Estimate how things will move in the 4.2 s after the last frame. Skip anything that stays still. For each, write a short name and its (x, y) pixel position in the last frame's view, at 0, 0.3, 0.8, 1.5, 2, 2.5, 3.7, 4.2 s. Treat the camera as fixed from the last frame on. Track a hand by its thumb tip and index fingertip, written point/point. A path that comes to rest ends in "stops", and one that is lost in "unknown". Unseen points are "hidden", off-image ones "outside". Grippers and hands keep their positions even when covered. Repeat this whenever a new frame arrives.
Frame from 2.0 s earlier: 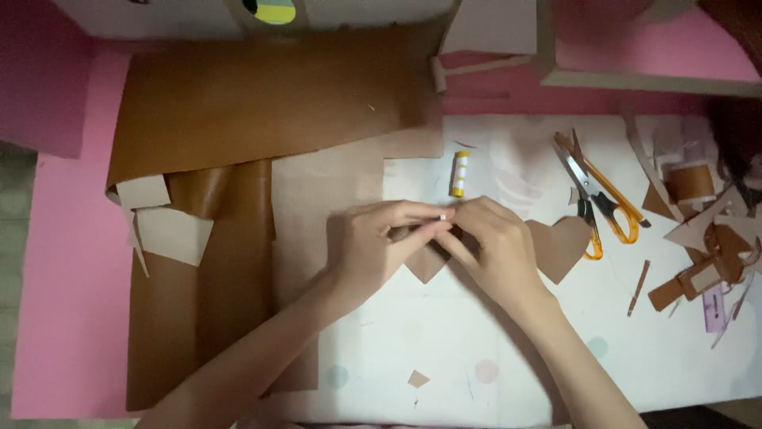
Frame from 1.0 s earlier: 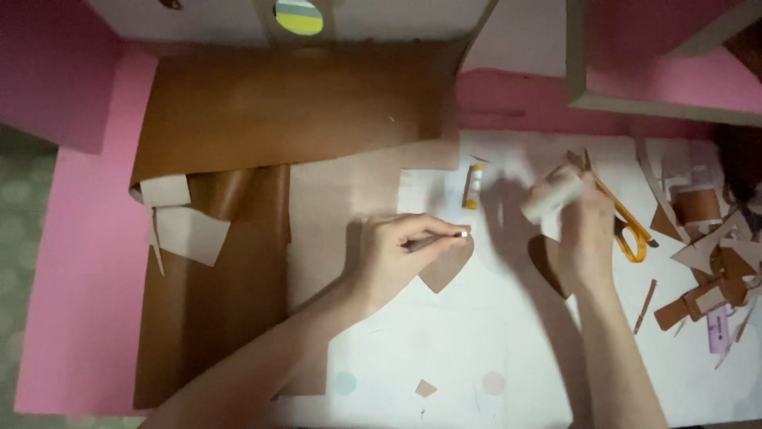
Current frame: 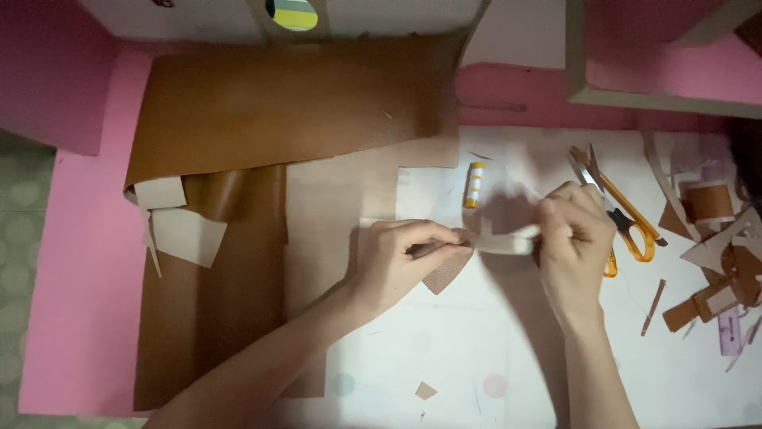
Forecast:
small white mallet: (512, 242) (535, 243) (508, 234) (534, 218) (526, 203) (590, 157) (484, 181) (483, 178)
metal leather punch: (462, 243) (465, 243) (469, 243) (460, 232) (438, 218) (434, 214) (440, 219) (455, 227)
left hand: (454, 246)/(458, 239) (460, 243)/(467, 237) (460, 242)/(463, 236) (457, 237)/(456, 231) (442, 214)/(440, 212) (440, 208)/(434, 200) (440, 211)/(438, 206) (449, 233)/(442, 233)
right hand: (544, 202)/(537, 234) (553, 197)/(542, 238) (541, 194)/(533, 232) (570, 196)/(544, 228) (565, 185)/(540, 220) (577, 191)/(539, 245) (445, 267)/(485, 243) (507, 210)/(497, 220)

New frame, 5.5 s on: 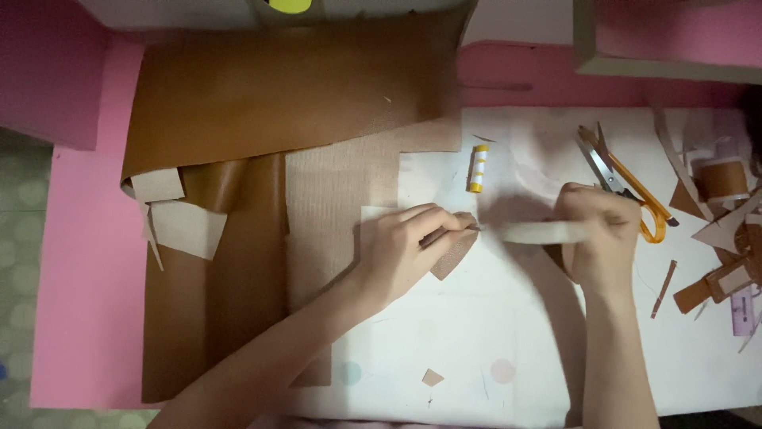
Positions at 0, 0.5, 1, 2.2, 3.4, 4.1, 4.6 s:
small white mallet: (538, 232) (574, 236) (505, 232) (596, 121) (584, 169) (518, 199) (528, 208)
metal leather punch: (469, 226) (472, 226) (463, 225) (488, 198) (483, 206) (468, 222) (470, 217)
left hand: (464, 228)/(453, 234) (462, 223)/(458, 231) (456, 224)/(450, 229) (432, 247)/(433, 218) (431, 244)/(435, 217) (454, 230)/(456, 204) (465, 219)/(450, 221)
right hand: (563, 225)/(591, 232) (572, 198)/(589, 236) (549, 192)/(554, 239) (501, 192)/(540, 192) (487, 208)/(531, 219) (454, 227)/(491, 236) (570, 208)/(549, 205)

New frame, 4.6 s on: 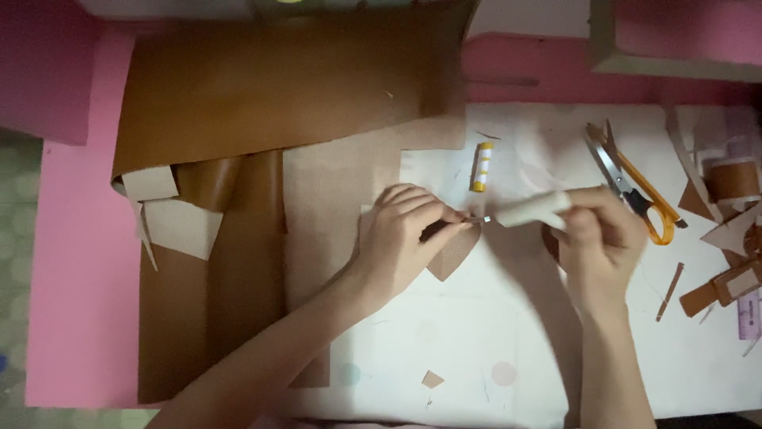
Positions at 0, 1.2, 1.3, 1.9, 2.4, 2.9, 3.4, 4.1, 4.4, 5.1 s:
small white mallet: (535, 211) (552, 233) (531, 226) (537, 237) (566, 185) (606, 146) (618, 141) (607, 163) (563, 182) (546, 218)
metal leather punch: (474, 219) (476, 227) (476, 227) (476, 229) (481, 228) (500, 206) (503, 206) (499, 215) (485, 216) (481, 217)
left hand: (469, 222)/(453, 224) (453, 220)/(461, 226) (457, 220)/(452, 230) (469, 223)/(454, 231) (462, 229)/(460, 225) (453, 237)/(458, 204) (459, 239)/(458, 213) (472, 233)/(470, 214) (478, 217)/(472, 212) (476, 216)/(471, 217)
right hand: (580, 213)/(556, 208) (581, 197)/(601, 245) (579, 196)/(604, 245) (570, 221)/(583, 240) (460, 250)/(524, 251) (507, 201)/(560, 223) (519, 205)/(583, 218) (502, 214)/(573, 236) (493, 236)/(529, 234) (570, 207)/(553, 228)

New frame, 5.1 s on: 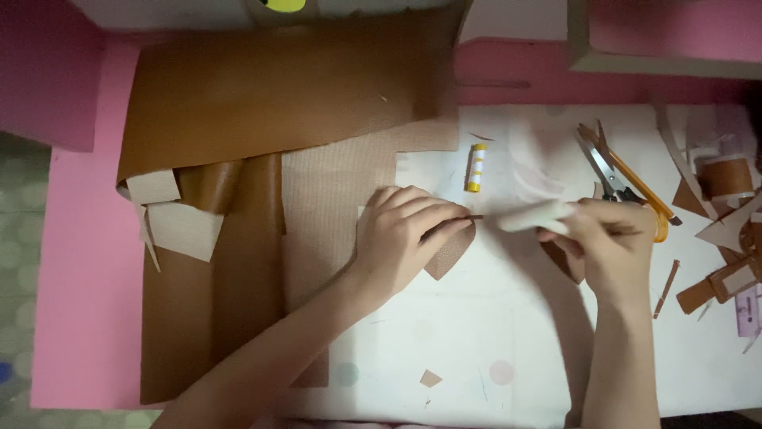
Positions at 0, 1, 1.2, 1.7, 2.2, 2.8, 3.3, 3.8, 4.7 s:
small white mallet: (536, 217) (514, 208) (525, 208) (513, 208) (514, 209) (587, 172) (620, 148) (546, 169) (537, 187)
metal leather punch: (473, 217) (471, 210) (476, 210) (471, 212) (472, 213) (491, 214) (500, 205) (484, 213) (489, 224)
left hand: (468, 216)/(463, 217) (461, 209)/(456, 214) (463, 210)/(457, 213) (462, 210)/(454, 215) (464, 211)/(456, 216) (469, 234)/(477, 206) (451, 245)/(456, 207) (475, 219)/(478, 217) (480, 223)/(478, 221)
right hand: (559, 206)/(543, 227) (548, 198)/(558, 247) (559, 201)/(573, 246) (547, 198)/(568, 246) (548, 199)/(550, 242) (494, 223)/(545, 235) (513, 203)/(578, 221) (480, 213)/(540, 234) (564, 188)/(536, 164)

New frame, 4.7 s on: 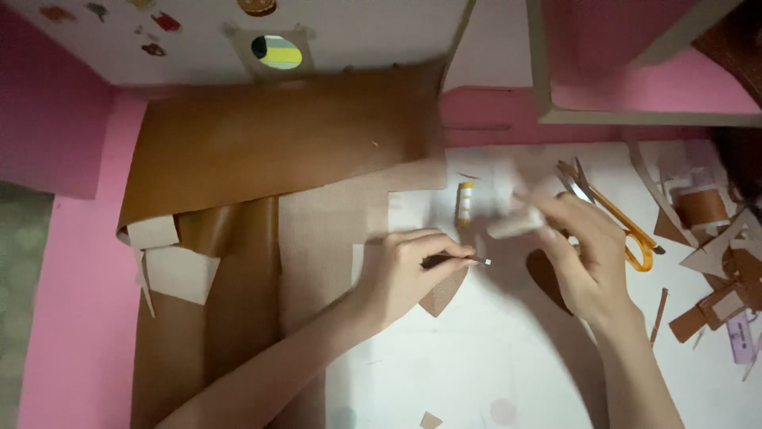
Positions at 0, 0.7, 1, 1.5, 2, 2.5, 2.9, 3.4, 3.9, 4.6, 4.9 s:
small white mallet: (519, 223) (524, 261) (526, 267) (524, 261) (522, 258) (508, 241) (526, 221) (499, 242) (603, 243) (565, 171) (507, 126)
metal leather punch: (476, 259) (468, 276) (470, 278) (467, 273) (472, 277) (472, 268) (484, 258) (471, 264) (483, 264) (530, 242) (530, 242)
left hand: (468, 258)/(466, 256) (474, 267)/(460, 270) (475, 269)/(465, 270) (472, 265)/(464, 266) (473, 267)/(463, 267) (472, 276)/(474, 224) (467, 286)/(470, 210) (464, 265)/(465, 250) (470, 260)/(469, 253) (459, 256)/(464, 256) (458, 256)/(462, 250)
right hand: (543, 223)/(517, 201) (544, 233)/(495, 265) (558, 259)/(494, 275) (541, 236)/(512, 268) (553, 244)/(497, 261) (494, 247)/(488, 244) (507, 231)/(496, 232) (505, 242)/(504, 244) (558, 241)/(534, 232) (560, 177)/(591, 218) (515, 133)/(520, 130)

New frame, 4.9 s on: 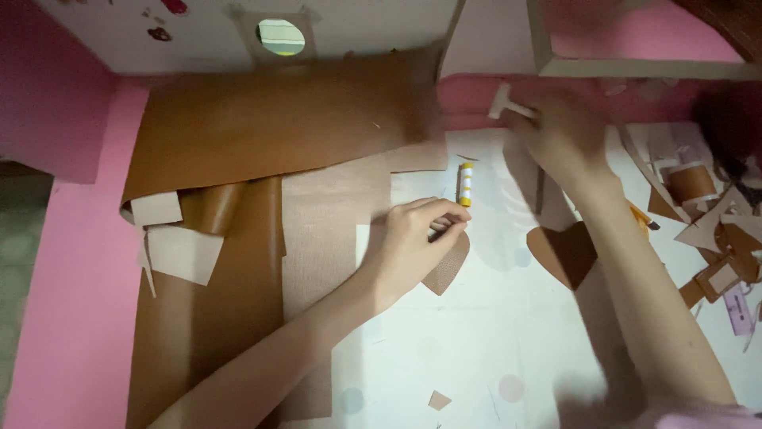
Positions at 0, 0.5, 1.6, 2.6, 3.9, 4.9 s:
small white mallet: (505, 104) (574, 127) (484, 178) (488, 214) (486, 211) (461, 212)
metal leather punch: (474, 114) (503, 158) (463, 224) (460, 220) (450, 224) (451, 226)
left hand: (463, 225)/(467, 218) (420, 183)/(424, 178) (466, 247)/(469, 236) (447, 230)/(455, 216) (446, 234)/(441, 226) (445, 236)/(442, 227)
right hand: (513, 108)/(517, 107) (542, 139)/(549, 132) (470, 208)/(463, 230) (475, 206)/(468, 207) (507, 210)/(501, 213) (470, 214)/(465, 208)

